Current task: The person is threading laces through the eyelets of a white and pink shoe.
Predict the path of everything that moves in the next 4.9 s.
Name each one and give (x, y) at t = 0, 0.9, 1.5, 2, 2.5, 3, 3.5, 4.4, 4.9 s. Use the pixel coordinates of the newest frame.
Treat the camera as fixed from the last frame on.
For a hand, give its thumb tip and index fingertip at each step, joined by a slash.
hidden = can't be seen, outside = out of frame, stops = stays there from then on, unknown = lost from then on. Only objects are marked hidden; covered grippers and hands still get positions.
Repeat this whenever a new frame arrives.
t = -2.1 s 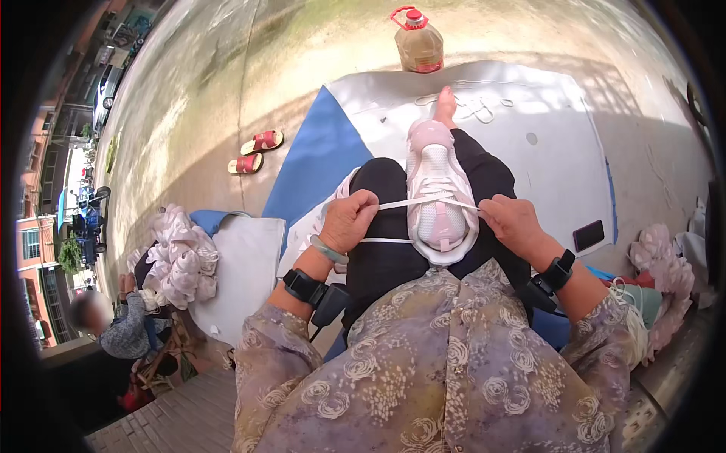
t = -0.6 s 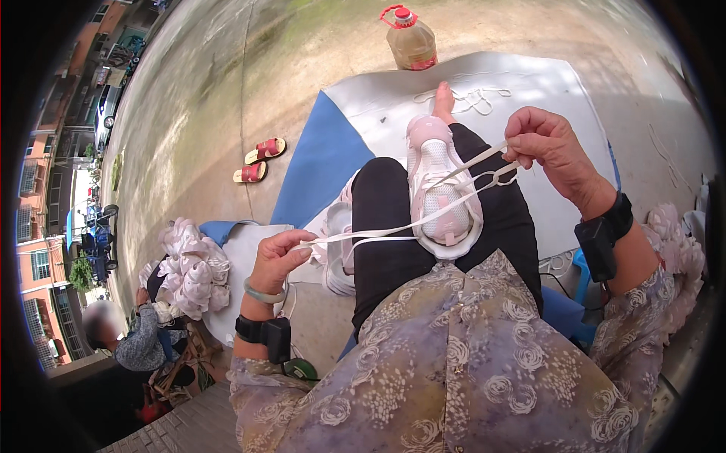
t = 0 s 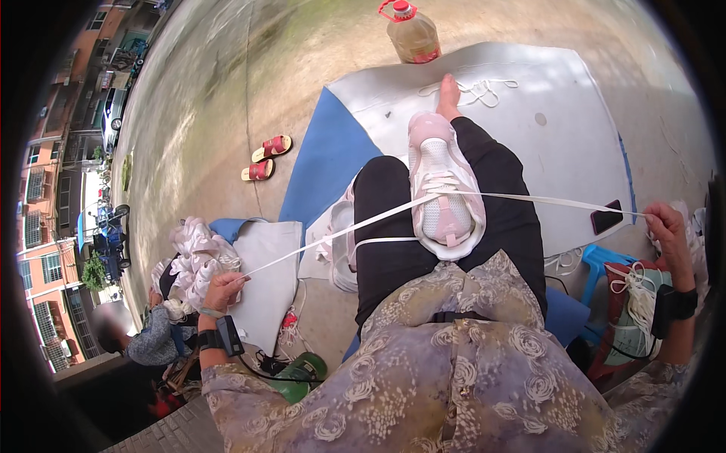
white shoelace: (441, 191) (445, 189) (446, 184) (446, 185) (443, 184) (445, 184) (445, 183) (434, 175) (425, 179)
left hand: (242, 280)/(246, 279) (373, 216)/(380, 229) (410, 183)/(416, 190) (410, 195)/(404, 202) (408, 191)/(410, 200) (415, 187)/(414, 188) (420, 185)/(417, 183) (428, 207)/(420, 203) (421, 197)/(423, 191)
right hand: (649, 218)/(649, 221) (534, 174)/(531, 192) (481, 177)/(482, 183) (480, 181)/(481, 186) (473, 189)/(476, 191) (470, 196)/(483, 195) (468, 202)/(488, 198) (435, 202)/(439, 199) (433, 203)/(432, 201)

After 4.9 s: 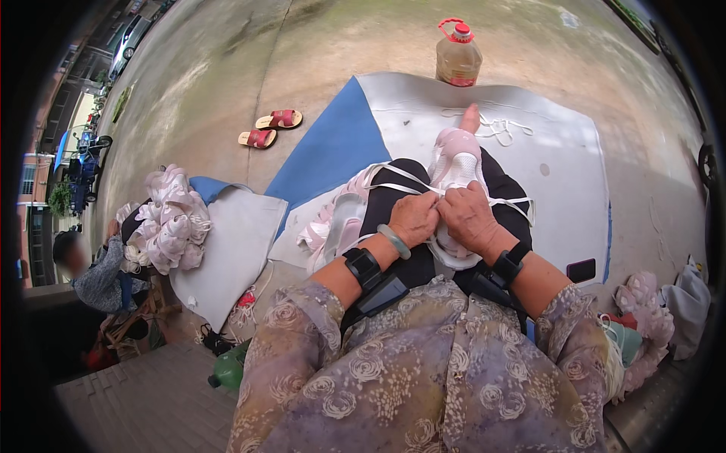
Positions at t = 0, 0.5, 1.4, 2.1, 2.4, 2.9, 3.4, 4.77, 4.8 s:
white shoelace: (445, 190) (486, 203) (460, 195) (460, 193) (461, 195) (465, 198) (461, 198) (467, 194) (467, 194)
left hand: (435, 207)/(437, 201) (488, 223)/(491, 211) (443, 221)/(443, 214) (446, 221)/(446, 216) (450, 218)/(449, 213) (449, 207)/(446, 196) (444, 208)/(444, 196) (465, 207)/(464, 205) (464, 206)/(463, 206)
right hand: (447, 214)/(446, 212) (527, 262)/(531, 263) (471, 232)/(478, 206) (470, 226)/(476, 212) (466, 221)/(469, 211) (519, 216)/(521, 212) (480, 222)/(487, 212) (480, 233)/(492, 203) (469, 234)/(481, 202)

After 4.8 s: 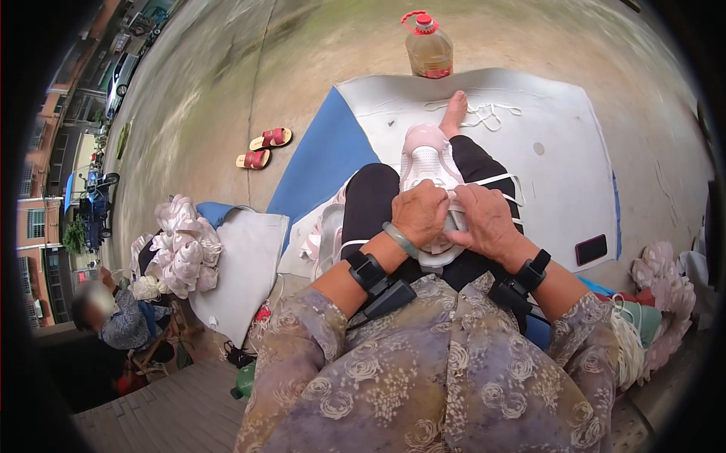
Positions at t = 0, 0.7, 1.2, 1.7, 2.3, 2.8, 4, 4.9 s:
white shoelace: (445, 188) (443, 190) (429, 200) (430, 199) (434, 198) (435, 202) (436, 200) (443, 197)
left hand: (444, 201)/(443, 200) (443, 204)/(438, 204) (278, 252)/(276, 252) (396, 221)/(403, 199) (415, 222)/(418, 204) (376, 232)/(372, 237) (405, 212)/(411, 213) (416, 219)/(419, 208)
right hand: (453, 228)/(459, 195) (453, 213)/(454, 198) (456, 221)/(466, 186) (457, 199)/(460, 187) (456, 208)/(463, 188) (461, 218)/(467, 191) (565, 142)/(539, 134) (535, 174)/(531, 154)

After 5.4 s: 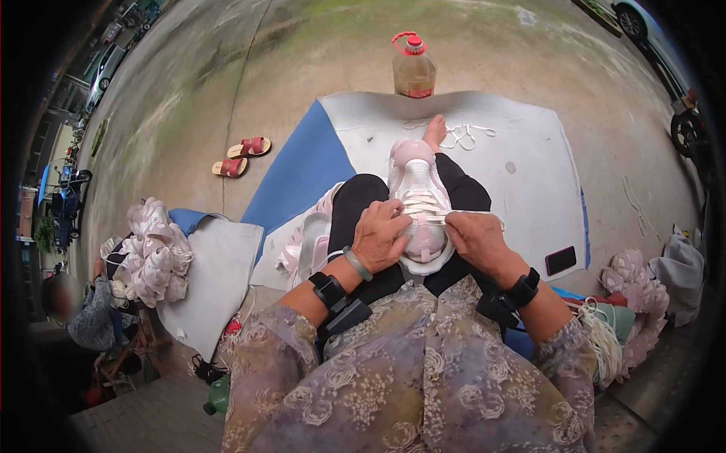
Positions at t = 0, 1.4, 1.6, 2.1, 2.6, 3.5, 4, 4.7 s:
left hand: (404, 239)/(408, 223) (402, 231)/(412, 217) (400, 231)/(412, 218) (397, 231)/(410, 217) (397, 231)/(408, 217) (398, 228)/(411, 214) (410, 224)/(409, 216) (282, 225)/(279, 219)
right hand: (450, 228)/(454, 226) (441, 230)/(439, 225) (438, 230)/(437, 225) (438, 230)/(437, 226) (436, 229)/(433, 224) (426, 221)/(429, 216) (428, 218)/(429, 218) (471, 203)/(473, 199)

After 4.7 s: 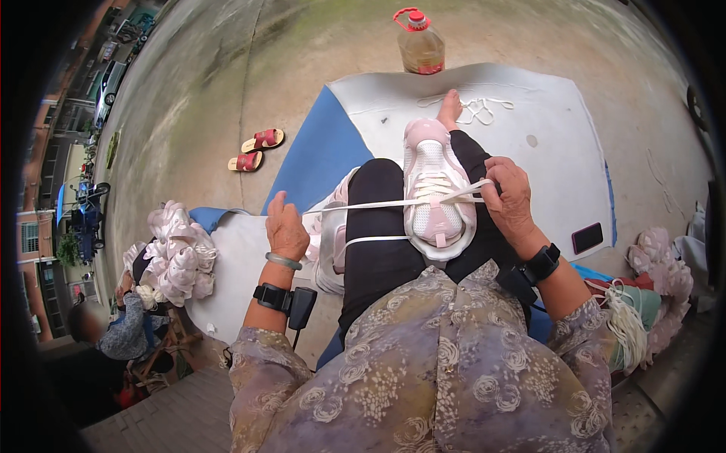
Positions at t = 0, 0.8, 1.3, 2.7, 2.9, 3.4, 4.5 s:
left hand: (297, 218)/(294, 213) (310, 219)/(310, 215) (295, 232)/(295, 228) (396, 218)/(397, 225) (404, 201)/(407, 208) (396, 191)/(399, 199) (404, 200)/(405, 196)
right hand: (487, 184)/(490, 179) (462, 205)/(464, 184) (483, 216)/(485, 214) (489, 225)/(486, 232) (474, 211)/(474, 221) (472, 191)/(470, 193) (466, 207)/(477, 206)

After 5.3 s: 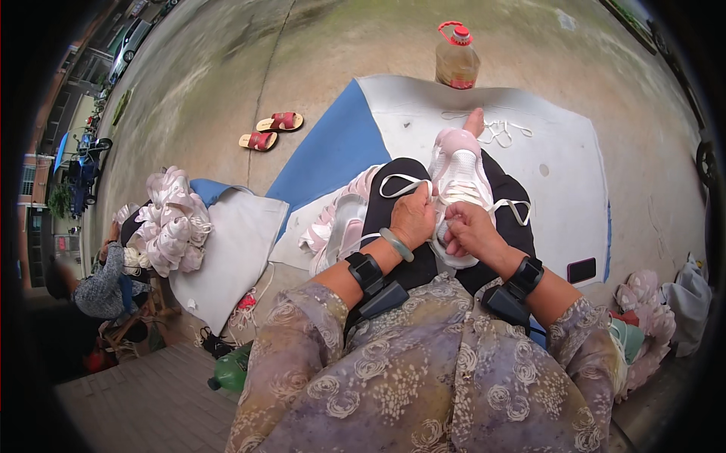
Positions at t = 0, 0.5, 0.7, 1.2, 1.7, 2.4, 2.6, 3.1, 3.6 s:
left hand: (430, 202)/(432, 193) (432, 203)/(432, 192) (431, 202)/(431, 192) (431, 204)/(432, 193) (441, 202)/(434, 193) (437, 219)/(431, 197) (435, 226)/(433, 209) (430, 219)/(425, 210) (465, 224)/(465, 220)
right hand: (451, 226)/(444, 220) (448, 219)/(445, 216) (448, 218)/(444, 214) (448, 221)/(443, 214) (444, 216)/(438, 211) (448, 211)/(448, 212) (444, 215)/(444, 218) (551, 273)/(552, 277) (492, 230)/(499, 214)

